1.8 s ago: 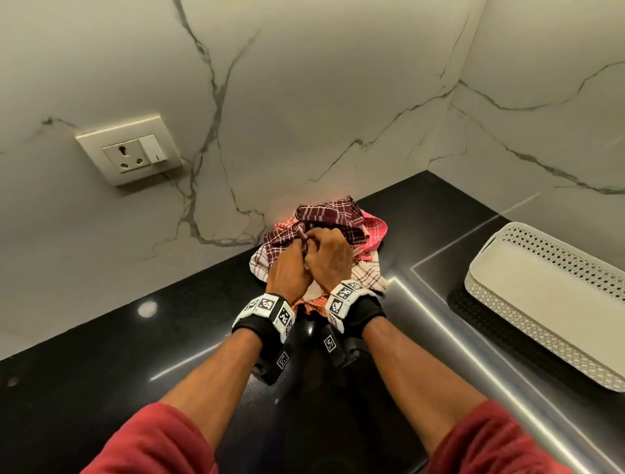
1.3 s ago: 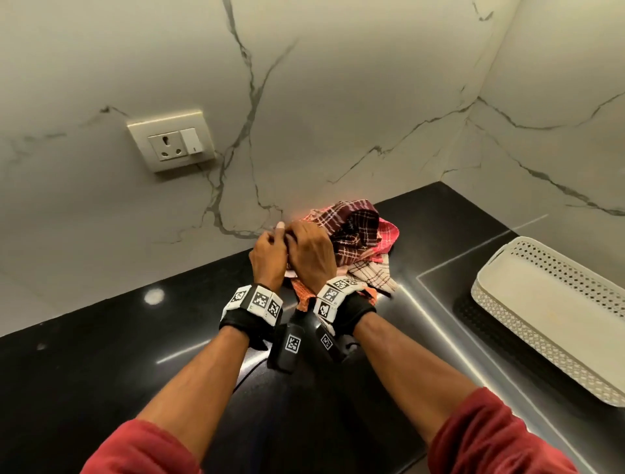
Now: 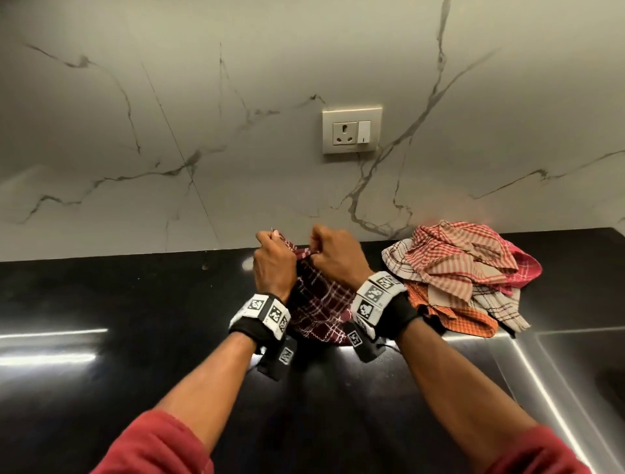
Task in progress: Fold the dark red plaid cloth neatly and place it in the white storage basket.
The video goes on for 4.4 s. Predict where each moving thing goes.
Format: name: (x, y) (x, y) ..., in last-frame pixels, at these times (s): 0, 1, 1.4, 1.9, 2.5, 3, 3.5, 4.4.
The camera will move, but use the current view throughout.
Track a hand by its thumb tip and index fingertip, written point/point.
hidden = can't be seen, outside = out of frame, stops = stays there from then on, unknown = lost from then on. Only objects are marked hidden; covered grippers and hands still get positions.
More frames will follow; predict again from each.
dark red plaid cloth: (320, 301) (301, 294) (304, 289) (297, 272) (226, 221) (232, 216) (278, 242) (304, 369)
left hand: (276, 231)/(278, 242) (289, 237)/(295, 237) (290, 249)/(286, 240) (265, 245)/(265, 242) (191, 116)/(190, 159) (220, 133)/(210, 126) (234, 275)/(227, 258) (294, 304)/(277, 295)
right hand: (315, 253)/(310, 248) (294, 239)/(297, 230) (306, 224)/(310, 220) (341, 193)/(347, 197) (324, 131)/(330, 137) (311, 127)/(307, 128) (337, 221)/(334, 220) (345, 304)/(358, 307)

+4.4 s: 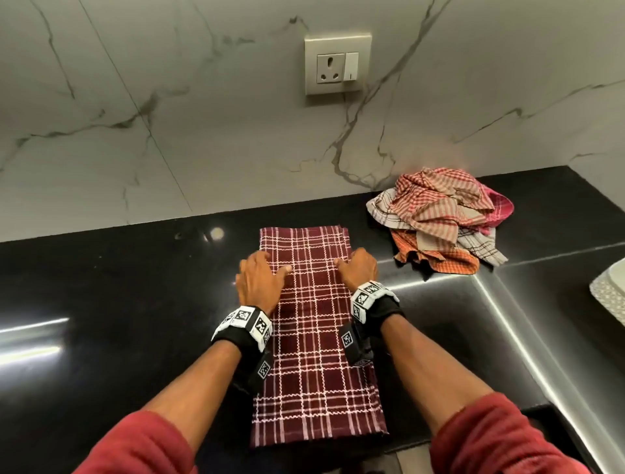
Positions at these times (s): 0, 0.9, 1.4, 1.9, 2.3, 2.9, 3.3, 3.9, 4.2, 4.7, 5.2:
dark red plaid cloth: (311, 327) (313, 308) (309, 312) (309, 312) (309, 312) (306, 313) (306, 312) (308, 314) (308, 314) (301, 307) (292, 255)
left hand: (288, 266)/(268, 258) (271, 237)/(267, 247) (302, 259)/(291, 244) (296, 256)/(277, 243) (311, 315)/(288, 293) (358, 357)/(335, 344) (372, 375)/(362, 368) (298, 327)/(277, 307) (264, 294)/(240, 303) (260, 289)/(250, 290) (239, 231)/(233, 213)
right hand: (339, 260)/(352, 261) (352, 252)/(361, 250) (303, 264)/(315, 243) (323, 293)/(340, 269) (352, 319)/(363, 305) (360, 321)/(357, 329) (379, 321)/(372, 321) (347, 310)/(375, 293) (343, 298)/(357, 294) (348, 275)/(350, 266) (327, 215)/(330, 203)

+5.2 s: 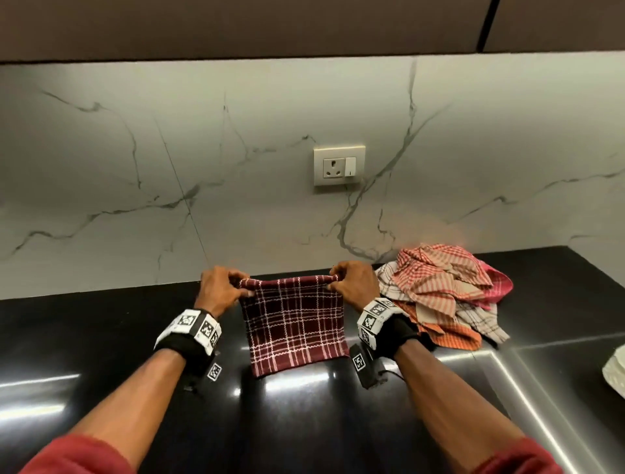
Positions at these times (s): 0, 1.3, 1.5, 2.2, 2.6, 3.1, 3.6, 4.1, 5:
dark red plaid cloth: (295, 321) (294, 333) (294, 336) (294, 333) (294, 333) (294, 333) (288, 337) (277, 309) (284, 331)
left hand: (250, 295)/(247, 280) (262, 343)/(254, 351) (264, 335)/(253, 350) (287, 327)/(273, 315) (283, 332)/(269, 316) (269, 330)/(242, 328) (257, 328)/(245, 328) (235, 311)/(236, 295) (278, 330)/(278, 313)
right hand: (328, 285)/(331, 275) (328, 317)/(334, 318) (327, 319)/(333, 321) (300, 328)/(309, 306) (307, 314)/(320, 296) (320, 328)/(343, 313) (322, 308)/(327, 315) (315, 300)/(316, 292) (288, 333)/(290, 316)

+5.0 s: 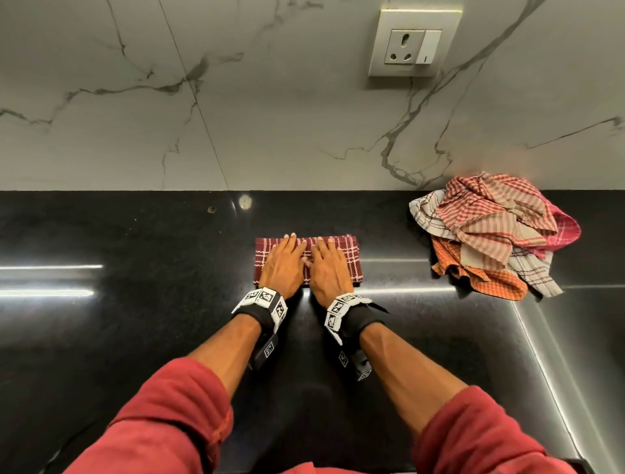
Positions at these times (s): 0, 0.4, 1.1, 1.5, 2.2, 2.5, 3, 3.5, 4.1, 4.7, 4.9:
dark red plaid cloth: (307, 258) (307, 258) (341, 290) (339, 289) (328, 295) (327, 301) (321, 297) (324, 285) (347, 318) (596, 320) outside
left hand: (301, 257)/(301, 238) (302, 256)/(293, 236) (345, 279)/(331, 286) (331, 287)/(329, 287) (294, 289)/(304, 282) (303, 288)/(309, 274) (295, 281)/(308, 267) (327, 291)/(327, 268) (369, 311)/(348, 297) (615, 301)/(602, 299) outside
right hand: (312, 262)/(315, 243) (319, 251)/(340, 230) (347, 283)/(357, 285) (348, 284)/(347, 277) (357, 272)/(350, 273) (342, 284)/(363, 275) (325, 294)/(347, 274) (310, 307)/(322, 274) (338, 354)/(380, 294) (622, 331)/(608, 326) outside

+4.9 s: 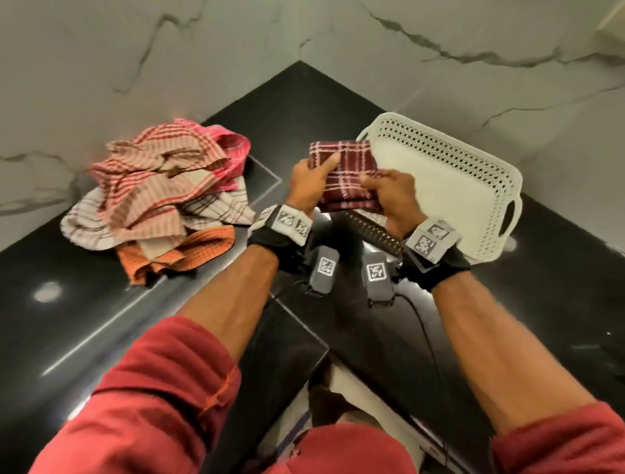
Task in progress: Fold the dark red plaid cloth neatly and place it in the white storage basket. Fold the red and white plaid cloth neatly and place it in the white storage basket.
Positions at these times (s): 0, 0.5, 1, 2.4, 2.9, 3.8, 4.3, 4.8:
dark red plaid cloth: (344, 176) (388, 141) (401, 143) (373, 159) (373, 159) hidden hidden hidden
red and white checked cloth: (156, 183) (156, 183) (156, 183) (156, 183) (140, 174) outside outside outside
left hand: (343, 160)/(336, 165) (380, 172)/(373, 160) (390, 188)/(375, 151) (139, 242)/(105, 225) (52, 214)/(58, 217) outside outside outside
right hand: (365, 180)/(366, 175) (385, 150)/(397, 136) (386, 184)/(400, 150) (176, 211)/(167, 187) (91, 202)/(103, 198) outside outside outside

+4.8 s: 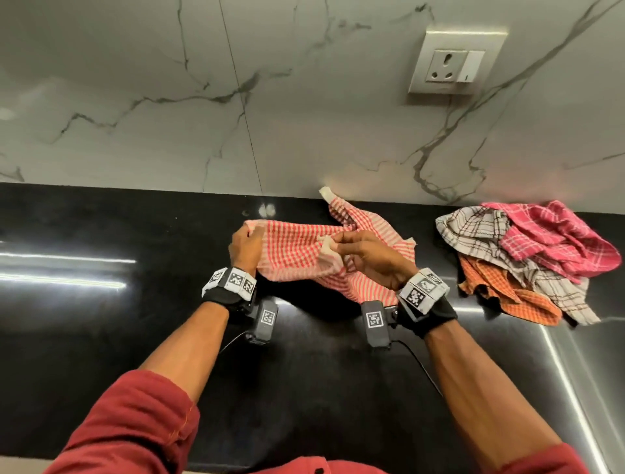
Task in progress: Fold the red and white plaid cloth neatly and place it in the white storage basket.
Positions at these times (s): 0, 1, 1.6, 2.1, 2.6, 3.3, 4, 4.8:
red and white checked cloth: (330, 252) (337, 264) (335, 262) (331, 247) (335, 240) (312, 204) (322, 200) (326, 140)
left hand: (263, 228)/(265, 227) (303, 232)/(311, 234) (310, 232)/(319, 226) (266, 234)/(272, 224) (272, 240)/(280, 234) (229, 100)/(225, 142) (230, 84)/(190, 94) outside
right hand: (330, 249)/(325, 252) (323, 239)/(319, 237) (324, 230)/(318, 222) (350, 194)/(348, 202) (354, 177)/(356, 187) (377, 107)/(378, 126) (394, 64)/(392, 75) (435, 1)/(423, 2)

